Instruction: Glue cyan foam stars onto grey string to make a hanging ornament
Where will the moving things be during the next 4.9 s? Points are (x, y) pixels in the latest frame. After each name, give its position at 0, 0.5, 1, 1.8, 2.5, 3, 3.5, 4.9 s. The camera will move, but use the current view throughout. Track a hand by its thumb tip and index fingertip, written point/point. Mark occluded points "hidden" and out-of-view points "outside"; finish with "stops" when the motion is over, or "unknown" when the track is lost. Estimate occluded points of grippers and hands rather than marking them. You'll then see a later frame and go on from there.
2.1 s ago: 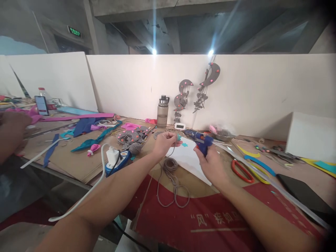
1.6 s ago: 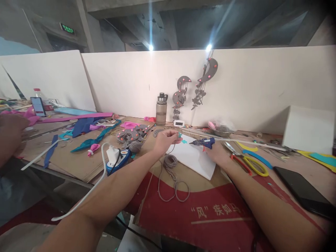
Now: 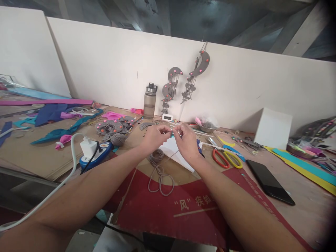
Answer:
blue hot glue gun: (199, 146) (199, 146) (199, 146) (199, 146) (193, 144) (188, 142) hidden (179, 129)
cyan foam star: (172, 133) (171, 133) (172, 133) (170, 134) (149, 119) (150, 115) (155, 118) (162, 126)
left hand: (172, 133)/(172, 135) (171, 133)/(171, 135) (170, 133)/(172, 135) (170, 134)/(170, 134) (148, 117)/(147, 118) (149, 113)/(149, 114) (155, 117)/(155, 118) (163, 123)/(161, 125)
right hand: (176, 131)/(174, 132) (175, 131)/(174, 132) (176, 131)/(175, 133) (174, 132)/(173, 133) (174, 127)/(170, 131) (190, 139)/(190, 143) unknown

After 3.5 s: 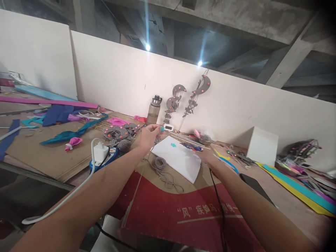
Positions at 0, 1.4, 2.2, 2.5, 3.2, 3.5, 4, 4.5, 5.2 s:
blue hot glue gun: hidden (183, 141) (184, 141) (183, 141) (183, 141) (183, 142) (191, 138) (193, 149) (200, 157)
cyan foam star: (162, 128) (168, 136) (168, 136) (167, 136) (168, 136) (168, 136) (167, 136) (170, 137) (176, 141)
left hand: (162, 127)/(161, 128) (169, 133)/(166, 135) (168, 133)/(166, 135) (168, 133)/(166, 135) (168, 134)/(165, 135) (169, 134)/(165, 136) (167, 134)/(165, 135) (171, 135)/(168, 136) (174, 140)/(175, 141)

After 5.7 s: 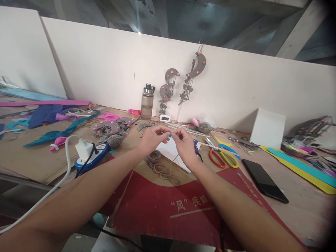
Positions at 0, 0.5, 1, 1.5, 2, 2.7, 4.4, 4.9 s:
blue hot glue gun: (196, 146) (196, 146) (196, 146) (196, 146) (196, 146) (196, 146) hidden (181, 123)
cyan foam star: (171, 134) (169, 132) (169, 133) (170, 133) (170, 135) (171, 137) (158, 121) (158, 120)
left hand: (171, 133)/(171, 132) (169, 132)/(169, 133) (169, 132)/(169, 133) (170, 133)/(169, 133) (172, 132)/(171, 133) (173, 133)/(171, 136) (156, 119)/(156, 122) (157, 120)/(155, 121)

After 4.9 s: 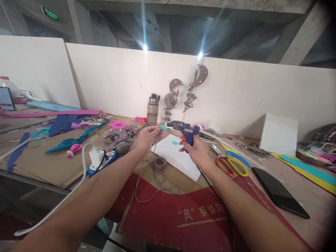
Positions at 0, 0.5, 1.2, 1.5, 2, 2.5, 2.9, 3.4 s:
blue hot glue gun: (186, 130) (181, 134) stops
right hand: (184, 142)/(183, 137) (180, 146)/(178, 142) stops

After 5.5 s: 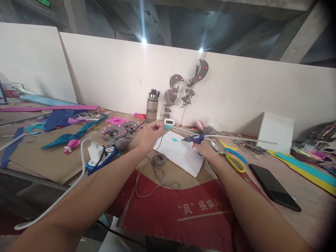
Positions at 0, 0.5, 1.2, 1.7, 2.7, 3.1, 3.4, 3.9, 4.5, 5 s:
blue hot glue gun: (195, 139) (206, 148) (206, 148) (206, 148) (206, 148) (206, 148) (206, 148) (206, 148) (201, 138) (185, 130)
cyan foam star: (168, 127) (174, 135) (179, 134) (178, 135) (179, 137) (178, 139) (177, 137) (153, 120) (161, 128) (162, 129)
left hand: (164, 128)/(165, 128) (172, 135)/(173, 136) (178, 135)/(176, 136) (176, 134)/(175, 136) (180, 135)/(178, 137) (181, 136)/(178, 139) (177, 135)/(174, 137) (154, 120)/(152, 122) (162, 125)/(159, 129) (163, 127)/(159, 131)
right hand: (193, 143)/(196, 146) (176, 139)/(180, 138) (179, 138)/(180, 141) (179, 137)/(180, 143) (182, 135)/(181, 138) (181, 137)/(179, 139) (180, 138)/(181, 136) (176, 143)/(172, 148) (198, 144)/(200, 143) (181, 139)/(181, 136)

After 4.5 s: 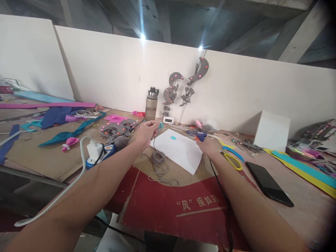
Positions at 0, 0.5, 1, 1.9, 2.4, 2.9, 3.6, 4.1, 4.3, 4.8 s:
blue hot glue gun: (200, 136) (185, 128) (180, 131) (180, 131) (186, 129) (194, 141) (204, 147) stops
cyan foam star: (161, 126) (162, 127) (162, 127) (162, 127) (164, 128) (166, 129) (174, 135) (176, 138) stops
left hand: (161, 123)/(159, 127) (162, 125)/(159, 129) (163, 125)/(160, 127) (162, 126)/(160, 128) (163, 126)/(160, 129) (166, 127)/(164, 129) (173, 134)/(172, 135) (178, 135)/(175, 139) stops
right hand: (196, 142)/(199, 141) (180, 137)/(181, 134) (177, 141)/(177, 136) (177, 141)/(178, 137) (182, 137)/(183, 134) (194, 142)/(198, 144) (179, 137)/(179, 136) stops

